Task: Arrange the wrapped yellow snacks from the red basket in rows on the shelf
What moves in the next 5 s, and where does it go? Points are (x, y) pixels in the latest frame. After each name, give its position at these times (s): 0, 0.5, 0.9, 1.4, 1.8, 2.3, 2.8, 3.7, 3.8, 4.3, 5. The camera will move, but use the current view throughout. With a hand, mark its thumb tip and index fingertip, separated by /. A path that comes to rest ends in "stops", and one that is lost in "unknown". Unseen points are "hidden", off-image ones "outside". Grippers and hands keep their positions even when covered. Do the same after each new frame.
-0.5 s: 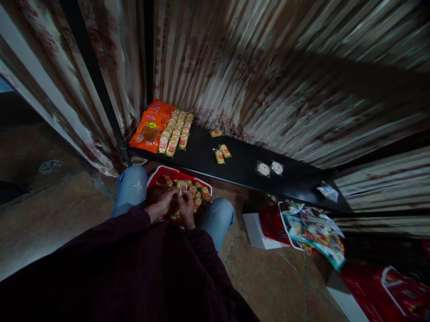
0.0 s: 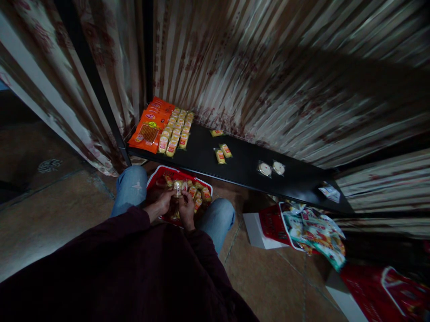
yellow wrapped snack with red label: (177, 189) (176, 194) (179, 190) (182, 187) (183, 187) (183, 180) (185, 168) (186, 149) (186, 148) stops
right hand: (182, 197)/(181, 192) (179, 196)/(178, 193) (182, 196)/(182, 194) (183, 195)/(182, 192) (182, 192)/(184, 189) (186, 187)/(187, 182) (187, 175)/(187, 169) (188, 155)/(189, 150) stops

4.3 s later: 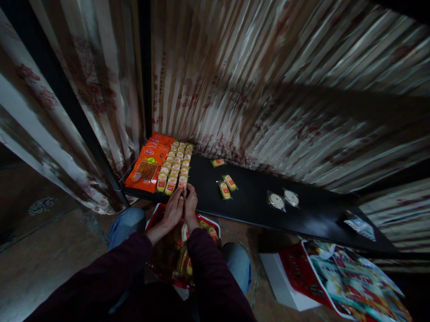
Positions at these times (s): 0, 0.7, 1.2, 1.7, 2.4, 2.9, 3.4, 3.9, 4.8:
left hand: (181, 198)/(184, 189) (185, 200)/(186, 190) (184, 201)/(186, 190) (184, 201)/(185, 188) (183, 201)/(185, 188) (184, 205)/(187, 193) (184, 222)/(187, 212) (178, 241)/(181, 235) (165, 233)/(170, 225)
right hand: (186, 190)/(186, 184) (187, 193)/(188, 184) (186, 191)/(188, 181) (186, 190)/(188, 181) (186, 190)/(187, 181) (188, 191)/(191, 185) (190, 208)/(186, 200) (182, 234)/(176, 224) (170, 234)/(168, 221)

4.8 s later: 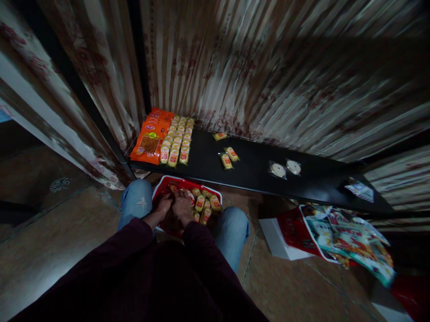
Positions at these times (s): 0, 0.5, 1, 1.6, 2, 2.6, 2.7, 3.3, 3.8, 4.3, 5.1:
yellow wrapped snack with red label: (175, 191) (175, 191) (175, 191) (169, 194) (171, 193) (181, 198) (183, 201) (187, 203) (190, 202) stops
right hand: (176, 200)/(174, 190) (176, 199)/(172, 192) (176, 204)/(174, 195) (177, 200)/(175, 196) (179, 202)/(177, 193) (192, 203)/(189, 187) (193, 204)/(190, 189) (195, 205)/(197, 192) (194, 205)/(192, 200) stops

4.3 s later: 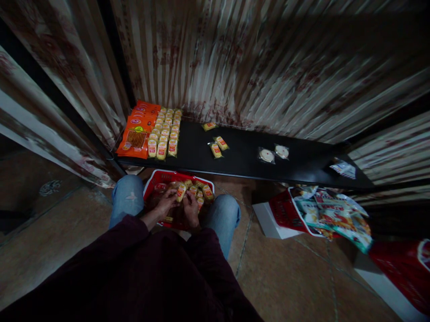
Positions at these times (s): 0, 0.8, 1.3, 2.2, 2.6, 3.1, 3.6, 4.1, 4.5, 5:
yellow wrapped snack with red label: (180, 193) (181, 191) (178, 193) (178, 194) (180, 189) (181, 190) (179, 179) (175, 158) (172, 151) (173, 151)
left hand: (180, 196)/(178, 193) (181, 198)/(182, 195) (175, 197)/(178, 196) (177, 197)/(180, 195) (180, 196)/(176, 195) (178, 199)/(179, 196) (175, 191)/(178, 186) (171, 173)/(174, 164) (169, 168)/(174, 157) (169, 169)/(175, 157)
right hand: (185, 196)/(185, 191) (185, 195)/(185, 191) (184, 196)/(183, 192) (181, 199)/(182, 194) (182, 197)/(181, 194) (183, 195)/(183, 190) (182, 187)/(182, 181) (179, 164)/(179, 159) (177, 158)/(176, 155) (178, 159)/(176, 156)

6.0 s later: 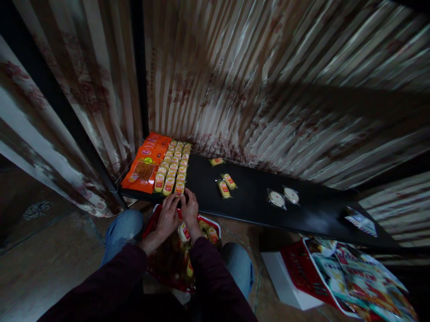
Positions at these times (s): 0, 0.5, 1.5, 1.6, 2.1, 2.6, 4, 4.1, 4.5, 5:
left hand: (173, 211)/(181, 197) (176, 215)/(182, 200) (176, 214)/(182, 200) (176, 215)/(182, 200) (173, 217)/(183, 201) (171, 240)/(182, 222) (184, 247)/(191, 236) (185, 247)/(191, 235) (186, 248)/(192, 233) (186, 243)/(192, 230)
right hand: (184, 195)/(184, 190) (184, 199)/(183, 192) (184, 200)/(182, 191) (184, 201)/(182, 191) (186, 204)/(186, 195) (184, 221)/(182, 211) (196, 241)/(198, 232) (196, 241)/(199, 232) (194, 242)/(196, 231) (195, 242)/(196, 228)

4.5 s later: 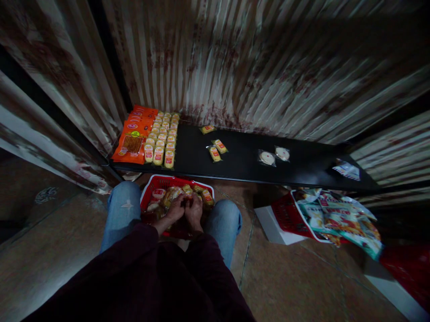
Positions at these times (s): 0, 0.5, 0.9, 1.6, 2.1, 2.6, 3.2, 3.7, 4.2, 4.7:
yellow wrapped snack with red label: (187, 193) (187, 191) (188, 190) (190, 190) (189, 189) (189, 190) (190, 190) (189, 193) (190, 193) (195, 187)
left hand: (183, 207)/(188, 195) (183, 203)/(188, 192) (183, 200)/(186, 189) (186, 198)/(189, 190) stops

